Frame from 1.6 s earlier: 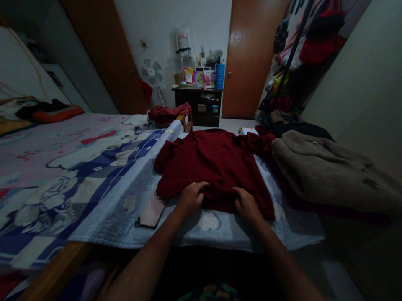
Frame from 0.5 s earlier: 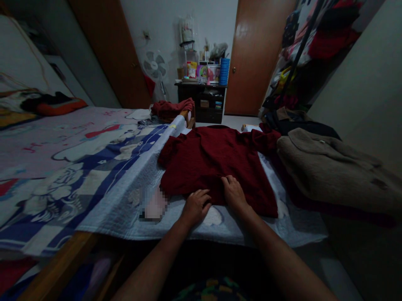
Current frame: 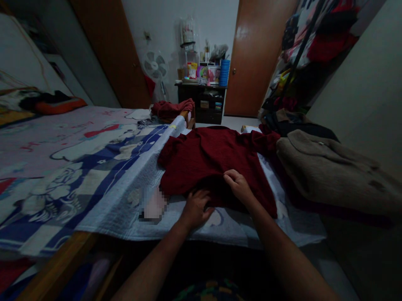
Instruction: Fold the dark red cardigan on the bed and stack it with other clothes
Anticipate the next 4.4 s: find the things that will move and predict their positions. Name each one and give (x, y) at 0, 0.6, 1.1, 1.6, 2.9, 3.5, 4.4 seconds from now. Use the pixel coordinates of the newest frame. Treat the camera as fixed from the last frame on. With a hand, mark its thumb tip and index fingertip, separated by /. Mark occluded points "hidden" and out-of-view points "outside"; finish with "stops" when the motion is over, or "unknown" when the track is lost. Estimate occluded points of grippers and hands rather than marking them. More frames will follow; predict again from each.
left hand: (211, 207)/(212, 202) (179, 200)/(183, 182) (163, 189)/(167, 175) (158, 190)/(164, 177) (206, 198)/(211, 199) (197, 195)/(207, 184) (200, 194)/(204, 189)
right hand: (225, 177)/(223, 180) (226, 208)/(220, 207) (272, 214)/(263, 195) (276, 214)/(267, 197) (235, 209)/(230, 205) (218, 214)/(213, 207) (223, 206)/(217, 205)

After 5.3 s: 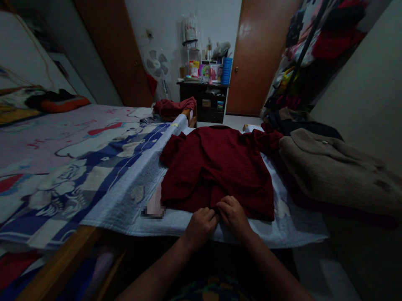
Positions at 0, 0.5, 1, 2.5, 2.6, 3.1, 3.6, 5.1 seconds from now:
left hand: (216, 220)/(219, 220) (211, 217)/(217, 206) (212, 219)/(219, 214) (215, 209)/(221, 204) (215, 209)/(219, 207) (185, 203)/(194, 192) (165, 203)/(173, 191) (208, 204)/(212, 207)
right hand: (219, 207)/(215, 207) (221, 212)/(217, 214) (250, 204)/(246, 193) (240, 197)/(235, 190) (233, 195)/(230, 186) (229, 198)/(230, 185) (219, 199)/(220, 186) (221, 214)/(219, 205)

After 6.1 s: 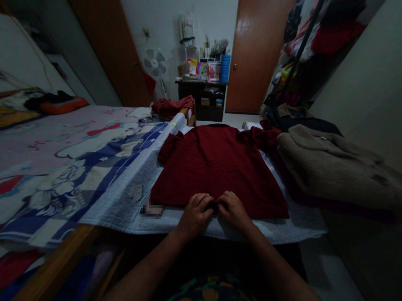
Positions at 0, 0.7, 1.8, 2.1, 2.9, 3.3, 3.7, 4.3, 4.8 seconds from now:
left hand: (212, 212)/(214, 212) (210, 212)/(216, 205) (209, 215)/(215, 212) (210, 216)/(217, 211) (211, 216)/(217, 212) (212, 223)/(218, 212) (181, 163)/(179, 155) (190, 156)/(194, 151) (195, 160)/(190, 140)
right hand: (220, 205)/(216, 205) (219, 208)/(215, 208) (256, 213)/(250, 212) (271, 200)/(268, 191) (256, 192)/(249, 183) (212, 170)/(213, 162) stops

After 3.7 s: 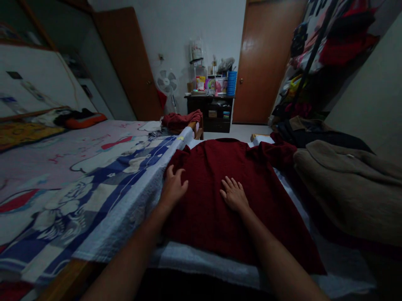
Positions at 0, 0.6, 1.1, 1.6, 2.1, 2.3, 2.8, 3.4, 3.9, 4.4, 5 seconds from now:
left hand: (187, 182)/(186, 173) (197, 173)/(202, 168) (202, 177)/(197, 156) (197, 162)/(198, 162) (174, 139)/(173, 136) (197, 153)/(201, 150) (201, 163)/(196, 161) (212, 159)/(206, 152) (206, 160)/(202, 158) (215, 156)/(210, 151) (216, 156)/(210, 151)
right hand: (221, 190)/(222, 180) (221, 190)/(222, 181) (221, 190)/(222, 180) (221, 190)/(222, 181) (221, 190)/(222, 181) (221, 190)/(222, 181) (221, 191)/(222, 181) (231, 170)/(233, 164) (243, 157)/(243, 157) (249, 151)/(249, 149) (235, 151)/(239, 147)

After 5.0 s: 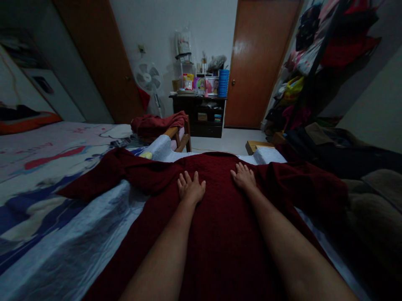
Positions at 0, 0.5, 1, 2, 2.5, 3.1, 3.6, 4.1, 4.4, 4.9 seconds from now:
left hand: (203, 182)/(195, 173) (199, 181)/(185, 174) (201, 182)/(196, 173) (193, 153)/(193, 152) (197, 165)/(194, 162) (187, 160)/(186, 158) (210, 172)/(206, 163) (209, 172)/(202, 161) stops
right hand: (231, 171)/(236, 165) (237, 170)/(240, 165) (213, 189)/(216, 177) (213, 191)/(213, 180) (213, 191)/(213, 180) (213, 191)/(213, 180) (213, 191)/(214, 180) (213, 191)/(214, 180) (213, 191)/(214, 180) (213, 191)/(217, 177)

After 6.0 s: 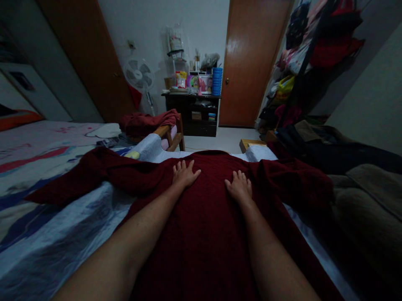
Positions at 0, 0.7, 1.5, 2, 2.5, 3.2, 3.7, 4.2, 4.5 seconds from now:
dark red cardigan: (207, 212) (209, 218) (209, 218) (206, 215) (206, 216) (207, 217) (206, 223) stops
right hand: (227, 180)/(235, 172) (227, 180)/(234, 172) (227, 180)/(235, 172) (234, 163)/(235, 162) unknown

